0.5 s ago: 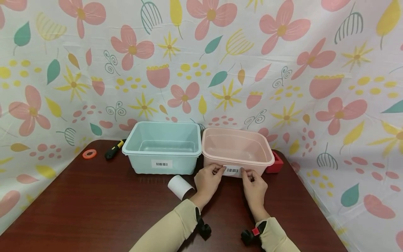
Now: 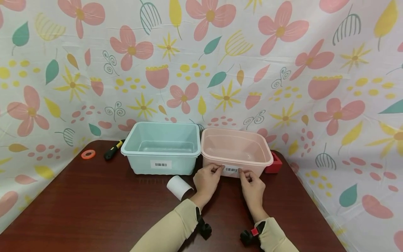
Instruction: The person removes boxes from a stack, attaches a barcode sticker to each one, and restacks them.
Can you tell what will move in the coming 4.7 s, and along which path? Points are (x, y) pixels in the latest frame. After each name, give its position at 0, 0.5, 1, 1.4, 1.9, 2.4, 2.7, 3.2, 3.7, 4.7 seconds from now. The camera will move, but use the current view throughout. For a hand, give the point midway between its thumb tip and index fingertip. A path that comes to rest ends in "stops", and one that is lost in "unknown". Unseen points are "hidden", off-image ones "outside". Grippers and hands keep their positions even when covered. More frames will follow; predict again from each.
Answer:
left hand: (229, 168) (228, 168) (228, 173) (228, 173) (228, 174) (228, 174) (230, 176) (236, 180) (159, 135) (129, 139)

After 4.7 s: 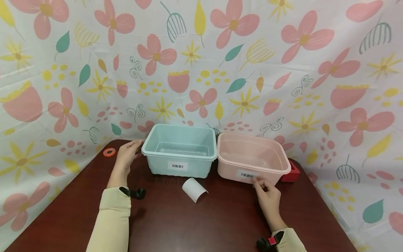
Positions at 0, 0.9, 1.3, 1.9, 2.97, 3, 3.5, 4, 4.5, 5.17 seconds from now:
pink plastic box: (253, 158) (253, 158) (252, 160) (256, 152) (209, 117) (205, 117) (185, 128) (184, 132) (183, 134) (182, 139)
white barcode sticker: (247, 176) (247, 176) (247, 176) (250, 170) (200, 142) (197, 143) (181, 150) hidden hidden hidden
right hand: (262, 183) (295, 158) (289, 161) (299, 152) (253, 126) (251, 126) (227, 130) (225, 134) (223, 134) (221, 142)

